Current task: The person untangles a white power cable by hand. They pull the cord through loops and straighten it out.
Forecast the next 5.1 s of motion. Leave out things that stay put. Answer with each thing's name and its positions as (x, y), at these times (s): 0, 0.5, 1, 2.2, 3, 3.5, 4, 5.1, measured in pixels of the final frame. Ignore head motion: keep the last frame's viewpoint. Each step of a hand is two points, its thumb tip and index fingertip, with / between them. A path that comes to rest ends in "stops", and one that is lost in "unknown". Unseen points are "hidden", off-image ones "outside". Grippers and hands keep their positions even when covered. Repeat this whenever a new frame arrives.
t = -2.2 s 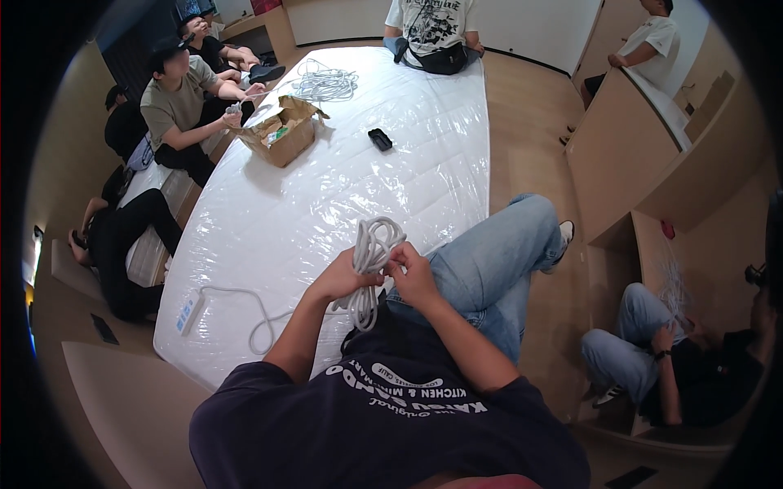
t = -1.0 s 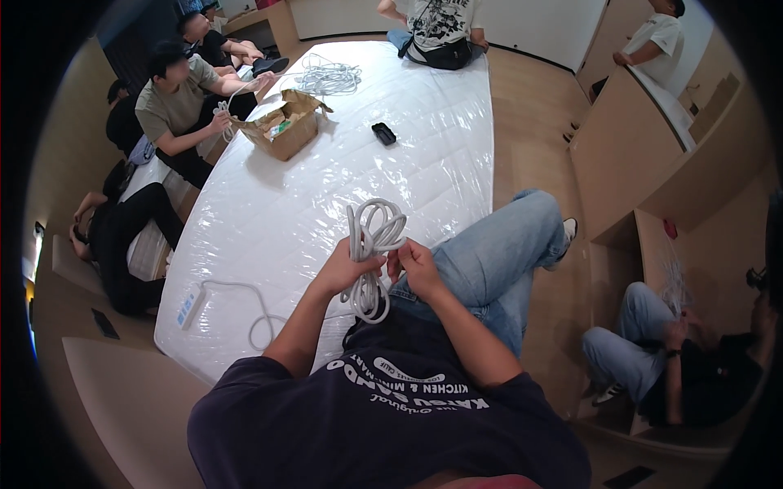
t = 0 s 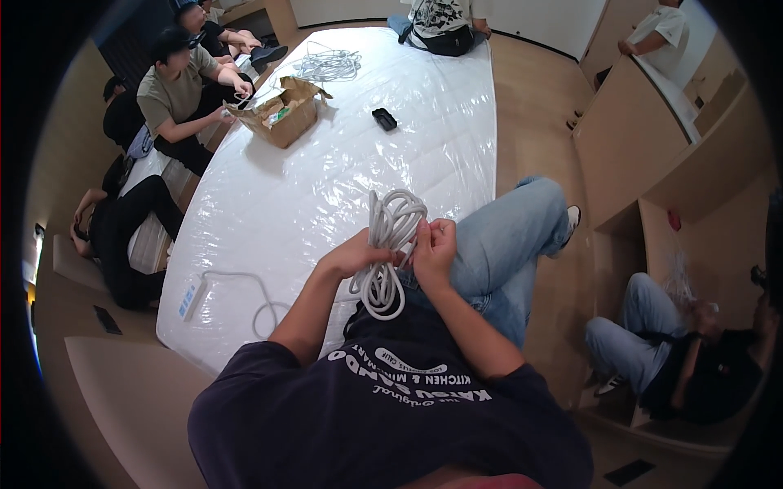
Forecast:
white power strip with long cable: (389, 244) (347, 217) (294, 217) (361, 222) (371, 236) (366, 234) (335, 215) (381, 234)
left hand: (391, 256)/(403, 243) (353, 214)/(359, 219) (271, 203)/(280, 202) (367, 239)/(359, 219) (374, 254)/(372, 235) (374, 255)/(374, 234) (349, 227)/(347, 214) (386, 260)/(390, 237)
right hand: (424, 221)/(428, 226) (395, 232)/(383, 223) (365, 287)/(364, 290) (378, 252)/(377, 253) (387, 248)/(385, 245) (389, 242)/(391, 245) (385, 248)/(381, 248) (395, 233)/(406, 240)

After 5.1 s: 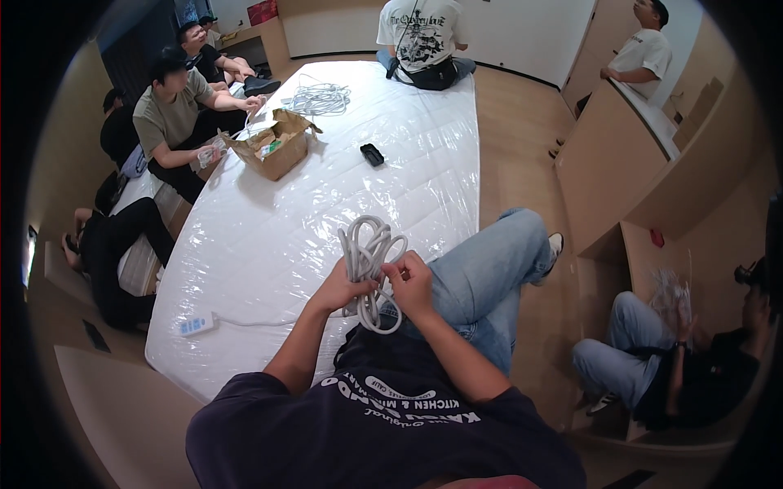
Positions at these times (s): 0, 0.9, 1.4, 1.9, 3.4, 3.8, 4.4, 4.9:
white power strip with long cable: (369, 267) (373, 264) (318, 250) (282, 253) (358, 269) (358, 276) (351, 284) (325, 250)
left hand: (375, 291)/(378, 269) (380, 284)/(377, 271) (316, 242)/(331, 249) (260, 227)/(280, 215) (361, 287)/(357, 274) (358, 295)/(362, 282) (356, 304)/(367, 284) (332, 253)/(336, 245)
right hand: (383, 265)/(393, 272) (385, 266)/(388, 275) (362, 314)/(351, 283) (355, 308)/(357, 308) (366, 280)/(368, 287) (364, 284)/(369, 289) (362, 287)/(366, 288) (368, 279)/(362, 272)

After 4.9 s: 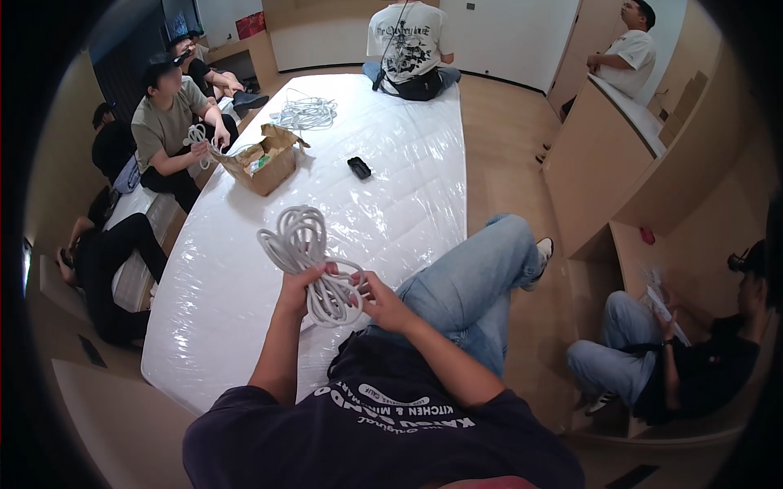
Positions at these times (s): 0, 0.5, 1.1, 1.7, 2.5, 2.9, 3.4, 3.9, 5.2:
white power strip with long cable: (313, 263) (293, 259) (327, 281) (306, 276) (357, 283) (362, 283) (304, 258) (346, 269) (396, 267)
left hand: (320, 266)/(324, 258) (289, 254)/(301, 258) (324, 284)/(344, 283) (312, 284)/(326, 260) (359, 303)/(352, 275) (365, 312)/(355, 276) (313, 257)/(299, 242) (349, 280)/(331, 255) (404, 305)/(377, 269)
right hand: (356, 291)/(351, 284) (355, 306)/(352, 294) (347, 312)/(360, 263) (378, 269)/(370, 279) (367, 287)/(363, 292) (366, 289)/(364, 292) (374, 270)/(355, 281) (389, 268)/(395, 248) (427, 257)/(395, 250)

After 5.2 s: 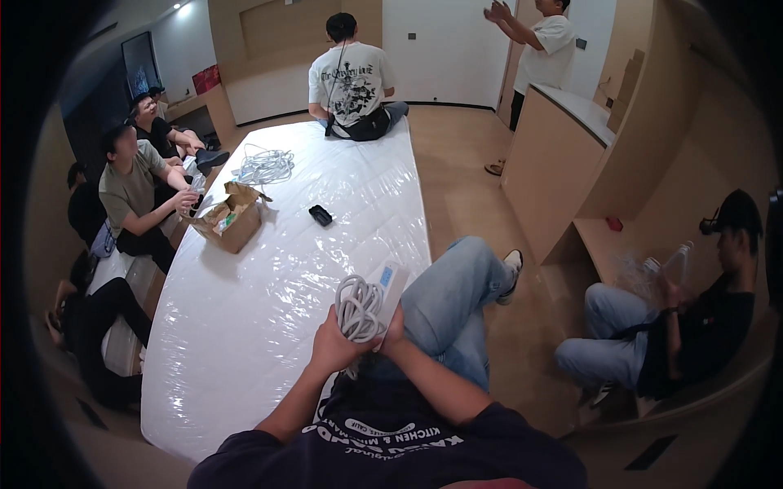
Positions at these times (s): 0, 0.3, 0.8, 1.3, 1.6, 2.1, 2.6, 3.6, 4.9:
white power strip with long cable: (366, 306) (364, 308) (357, 308) (345, 310) (293, 300) (166, 412) (163, 396) (155, 368) (235, 347)
left hand: (379, 340)/(348, 310) (376, 339)/(349, 310) (369, 339)/(350, 305) (359, 334)/(346, 311) (304, 325)/(278, 311) (167, 416)/(153, 407) (164, 393)/(156, 395) (56, 276)/(58, 279) (378, 336)/(368, 326)
right hand: (395, 291)/(363, 289) (393, 291)/(360, 289) (393, 283)/(349, 291) (352, 312)/(352, 293) (344, 325)/(349, 302) (335, 327)/(338, 311) (332, 329)/(334, 313) (334, 336)/(333, 323) (388, 289)/(377, 304)

